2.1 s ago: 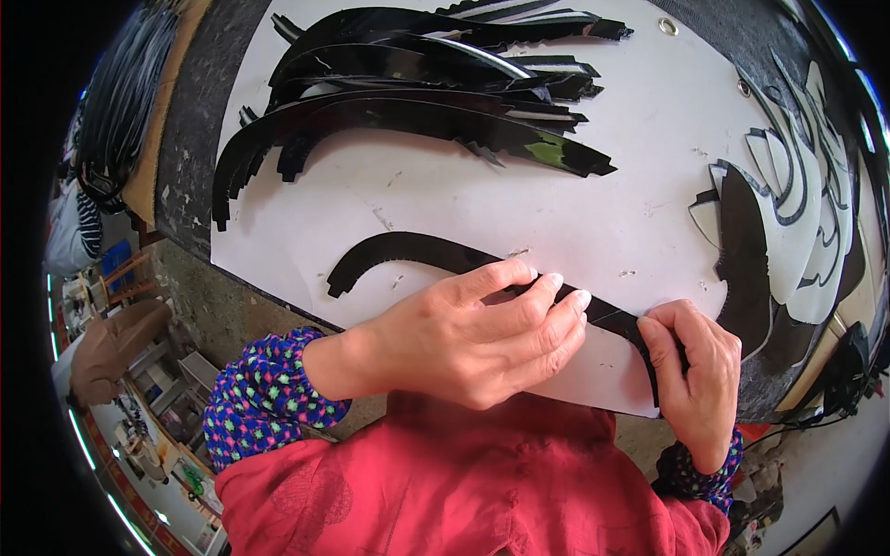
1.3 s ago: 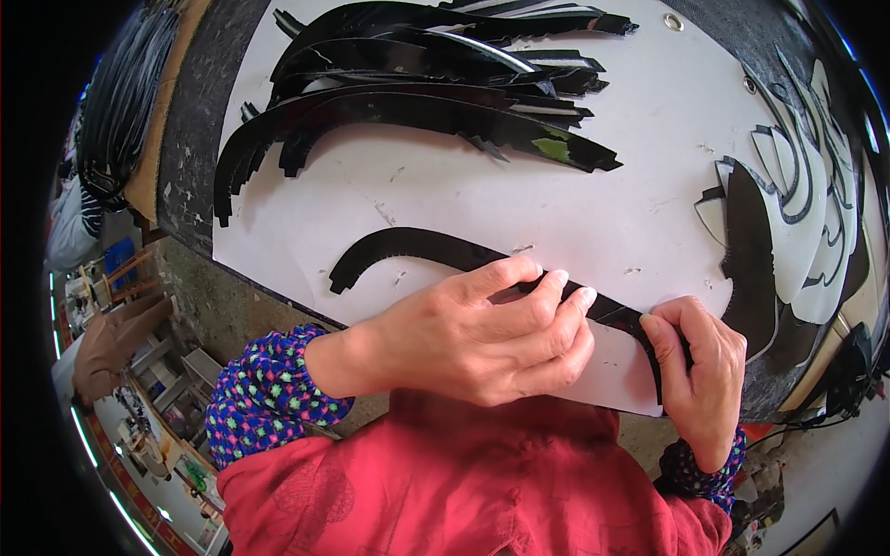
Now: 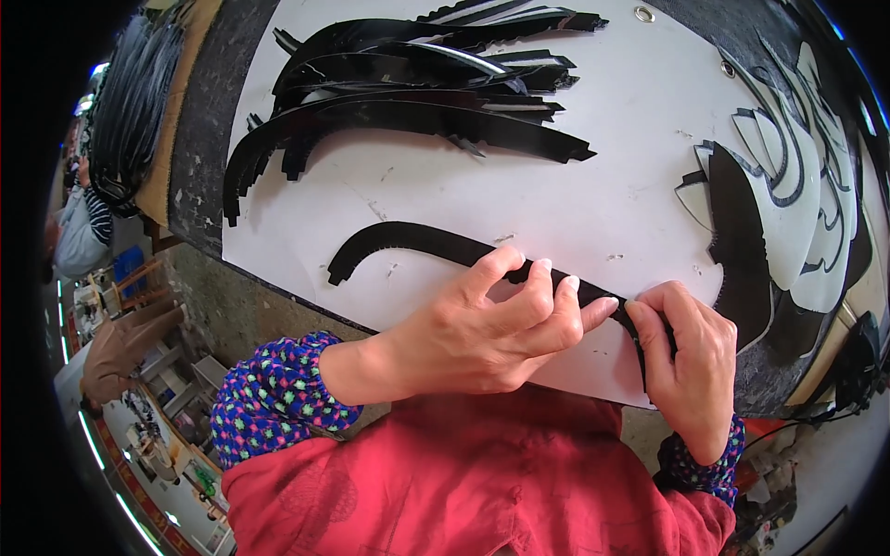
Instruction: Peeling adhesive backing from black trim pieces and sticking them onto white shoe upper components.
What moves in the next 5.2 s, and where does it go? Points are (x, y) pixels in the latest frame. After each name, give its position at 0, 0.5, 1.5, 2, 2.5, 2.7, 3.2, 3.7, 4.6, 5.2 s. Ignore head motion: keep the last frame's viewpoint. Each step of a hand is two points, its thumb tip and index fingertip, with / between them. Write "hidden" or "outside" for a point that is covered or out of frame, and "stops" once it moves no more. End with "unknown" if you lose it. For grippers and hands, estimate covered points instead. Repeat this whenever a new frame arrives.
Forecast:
curved black trim strip: (462, 249) (435, 229) (484, 192) (232, 356) hidden hidden hidden hidden hidden hidden
black and white shoe upper piece: (745, 264) (752, 259) (742, 231) (698, 526) hidden hidden hidden hidden hidden hidden
curved black trim strip: (403, 114) (403, 114) (403, 114) (403, 114) (403, 114) (403, 114) (328, 106) (475, 100) (456, 240) (457, 255)
black and white shoe upper piece: (790, 225) (790, 225) (790, 225) (790, 225) (790, 225) (771, 217) (780, 217) (734, 387) (726, 297) (728, 268)
left hand: (547, 306)/(591, 299) (536, 300)/(597, 289) (654, 372)/(694, 311) (569, 483)/outside unknown
right hand: (634, 306)/(647, 316) (673, 297)/(678, 260) (743, 249)/(781, 226) unknown

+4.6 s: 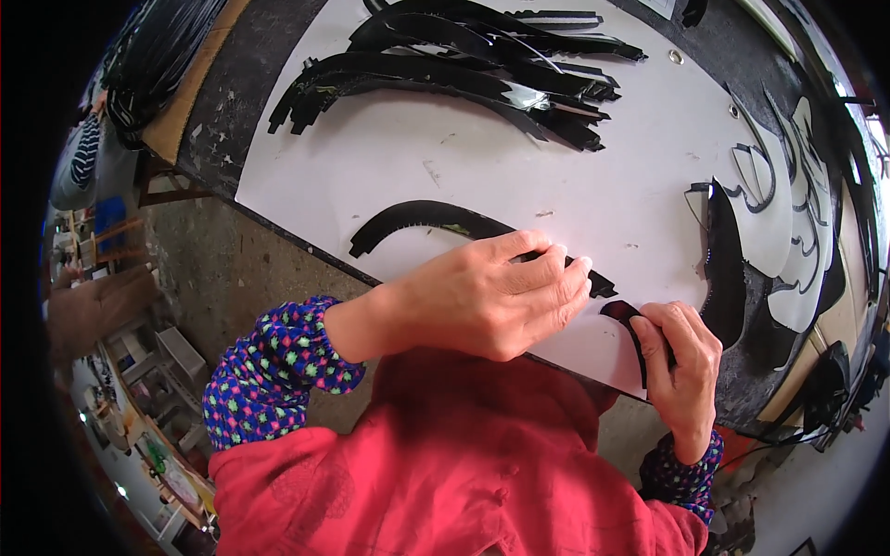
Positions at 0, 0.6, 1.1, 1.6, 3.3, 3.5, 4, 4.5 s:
curved black trim strip: (476, 225) (472, 243) (470, 243) (470, 243) (473, 246) (471, 246) (473, 245) (482, 240)
black and white shoe upper piece: (725, 285) (724, 260) (725, 260) (723, 257) (720, 252) (721, 253) (725, 259) (733, 271)

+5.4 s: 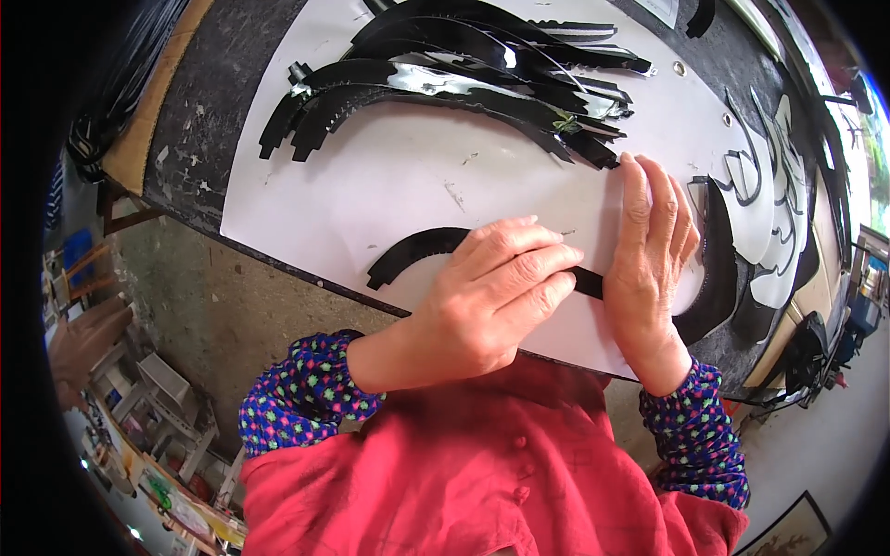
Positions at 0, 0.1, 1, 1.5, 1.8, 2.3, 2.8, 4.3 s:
curved black trim strip: (466, 243) (469, 241) (506, 198) (492, 248) hidden hidden hidden hidden
black and white shoe upper piece: (716, 278) (717, 289) (715, 283) (688, 341) (625, 409) hidden hidden hidden
black and white shoe upper piece: (752, 220) (752, 220) (752, 220) (752, 220) (752, 220) (730, 205) (742, 211) (761, 317)
bunch of black trim strips: (445, 81) (445, 81) (445, 81) (445, 81) (445, 81) (445, 81) (470, 88) (477, 59)
left hand: (540, 297)/(564, 277) (539, 279)/(564, 266) (569, 273)/(594, 242) (589, 387)/(630, 350) (529, 365)/(632, 300) unknown
right hand: (624, 225)/(633, 156) (624, 220)/(632, 153) (650, 324)/(675, 298) (628, 368)/(639, 362) (729, 417)/(768, 396) (758, 226)/(766, 214) (758, 201)/(768, 174) (558, 35)/(536, 54)

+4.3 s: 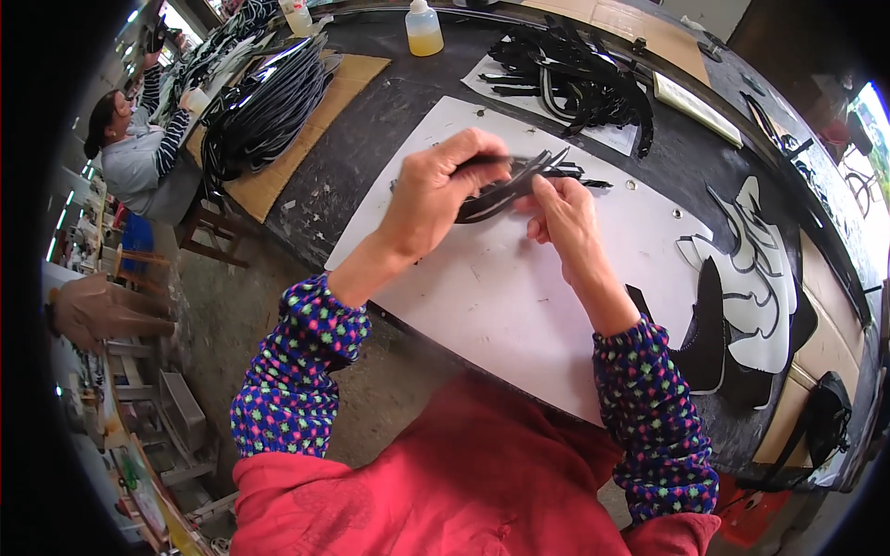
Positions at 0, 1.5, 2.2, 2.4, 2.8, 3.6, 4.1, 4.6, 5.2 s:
black and white shoe upper piece: (705, 341) (658, 306) (661, 302) (660, 303) (657, 303) (654, 306) (660, 306) (658, 297) (649, 295)
left hand: (497, 173)/(499, 158) (546, 357)/(560, 346) (546, 355)/(560, 344) (546, 355)/(560, 344) (553, 359)/(563, 343) (551, 359)/(557, 348) (543, 355)/(552, 344) stops
right hand: (536, 174)/(530, 189) (612, 367)/(617, 372) (611, 360)/(622, 370) (612, 362)/(621, 371) (604, 370)/(610, 370) (603, 371)/(610, 370) (614, 373)/(621, 375) (610, 359)/(621, 366) (596, 368)/(604, 369)

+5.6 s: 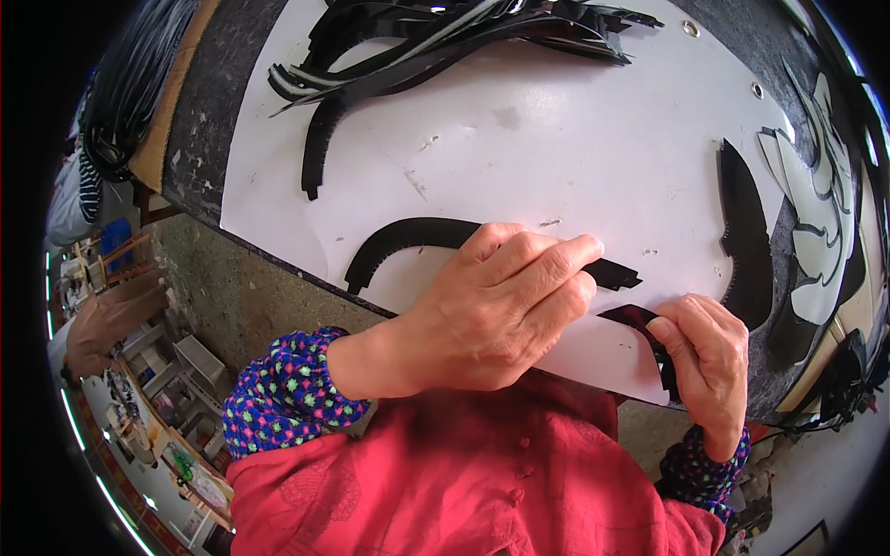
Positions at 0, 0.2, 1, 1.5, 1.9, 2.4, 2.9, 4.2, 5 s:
black and white shoe upper piece: (748, 253) (744, 249) (755, 243) (756, 230) (755, 230) (760, 233) (762, 231) (759, 246) (757, 253)
left hand: (561, 311)/(569, 290) (563, 316)/(576, 296) (561, 309)/(573, 293) (556, 301)/(581, 284) (552, 301)/(579, 286) (546, 303)/(576, 287) (550, 311)/(596, 301) (554, 307)/(599, 275) (545, 312)/(574, 275)
right hand: (647, 322)/(656, 322) (637, 322)/(646, 323) (663, 307)/(675, 314) (656, 290)/(674, 310) (656, 289)/(681, 314) (654, 284)/(682, 308) (653, 292)/(675, 314) (640, 322)/(637, 278) (599, 328)/(636, 273)

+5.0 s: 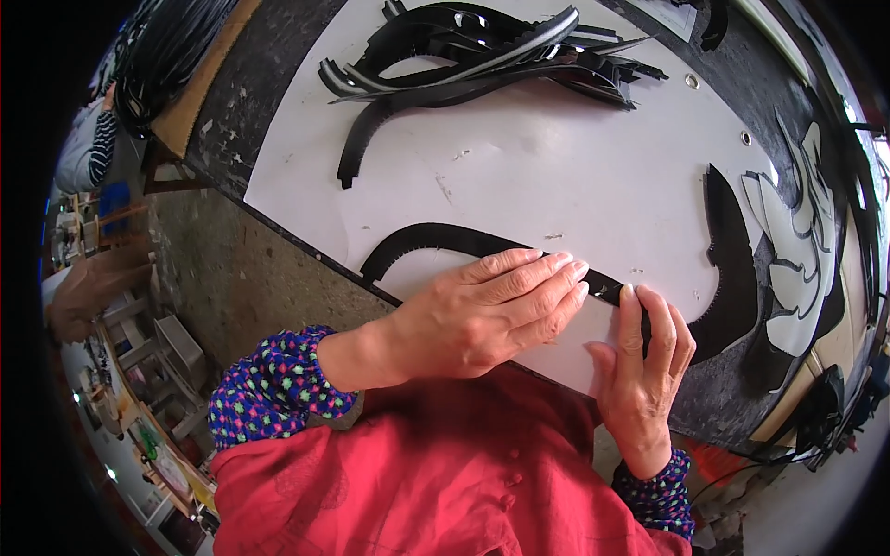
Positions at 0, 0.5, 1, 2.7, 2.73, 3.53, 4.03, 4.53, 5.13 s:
curved black trim strip: (480, 243) (474, 242) (475, 239) (482, 240) (482, 239) (483, 247) (483, 245) (495, 233) (503, 237)
left hand: (542, 319)/(570, 288) (544, 325)/(574, 292) (541, 315)/(573, 290) (550, 318)/(586, 294) (549, 318)/(586, 294) (547, 314)/(583, 303) (539, 309)/(574, 297) (570, 291)/(587, 278) (563, 292)/(589, 274)
right hand: (588, 341)/(624, 292) (552, 353)/(605, 294) (577, 350)/(620, 295) (663, 322)/(672, 314) (663, 334)/(670, 326) (613, 353)/(616, 315) (612, 349)/(616, 311) (609, 347)/(609, 297) (603, 341)/(608, 294)

